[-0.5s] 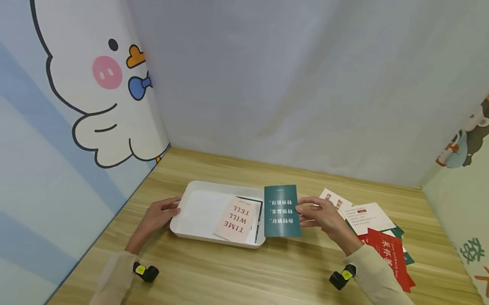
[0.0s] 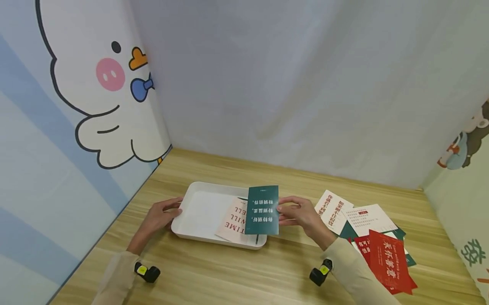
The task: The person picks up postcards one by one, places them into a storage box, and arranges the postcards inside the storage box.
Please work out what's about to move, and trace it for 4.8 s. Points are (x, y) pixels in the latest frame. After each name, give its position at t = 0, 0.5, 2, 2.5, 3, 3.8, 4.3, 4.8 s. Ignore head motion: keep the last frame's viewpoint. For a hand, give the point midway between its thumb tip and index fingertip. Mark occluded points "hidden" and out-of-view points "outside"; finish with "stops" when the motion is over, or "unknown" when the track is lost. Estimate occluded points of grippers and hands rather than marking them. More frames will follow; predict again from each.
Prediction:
teal postcard with white Chinese text: (262, 210) (247, 214) stops
bright red postcard with four large characters: (389, 260) (389, 260) (389, 260) (389, 260) (389, 260) (390, 249) stops
right hand: (273, 203) (258, 206) (283, 207) (335, 213) (377, 230) (381, 243) (382, 245) (392, 241)

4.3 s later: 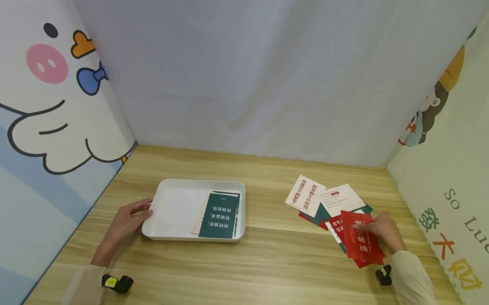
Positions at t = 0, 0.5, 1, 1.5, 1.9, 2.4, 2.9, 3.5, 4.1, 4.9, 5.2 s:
bright red postcard with four large characters: (361, 236) (361, 237) (360, 241) (357, 240) (343, 231) (319, 220) (287, 213) (245, 206) (225, 208) (222, 212) (217, 215)
right hand: (353, 223) (361, 219) (361, 218) (358, 216) (346, 210) (322, 197) (293, 190) (256, 184) (236, 187) (233, 190) (233, 192)

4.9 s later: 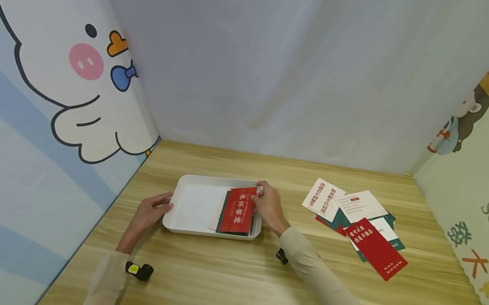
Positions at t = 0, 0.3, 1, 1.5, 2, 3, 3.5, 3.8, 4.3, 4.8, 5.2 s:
dark red postcard with two-line heading: (375, 248) (375, 248) (375, 248) (375, 248) (375, 248) (375, 243) (375, 245) (374, 245) (366, 244) (360, 244) (356, 243)
right hand: (250, 188) (250, 191) (277, 192) (306, 201) (347, 208) (365, 227) (365, 231) (367, 232) (366, 230) (363, 231) (361, 229)

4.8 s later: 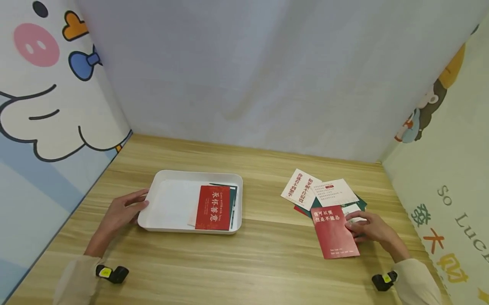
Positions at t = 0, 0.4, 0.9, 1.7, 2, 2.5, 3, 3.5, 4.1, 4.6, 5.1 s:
dark red postcard with two-line heading: (335, 231) (332, 231) (320, 219) (272, 201) (257, 198) (230, 196) (221, 201) (219, 204) stops
right hand: (338, 218) (335, 217) (323, 208) (283, 194) (269, 191) (243, 187) (232, 191) (230, 192) (239, 190) (260, 193) (296, 194)

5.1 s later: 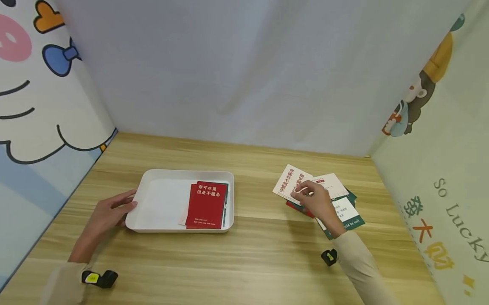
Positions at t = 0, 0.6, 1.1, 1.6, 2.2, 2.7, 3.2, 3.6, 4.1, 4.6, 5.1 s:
white postcard with green band: (342, 214) (342, 214) (338, 217) (340, 220) (344, 226) (348, 231) (343, 239) (337, 240) (329, 234) (315, 225) (293, 210)
right hand: (288, 190) (309, 201) (316, 210) (321, 215) (324, 213) (329, 214) (331, 217) (328, 217) (326, 214) (317, 209) (301, 200)

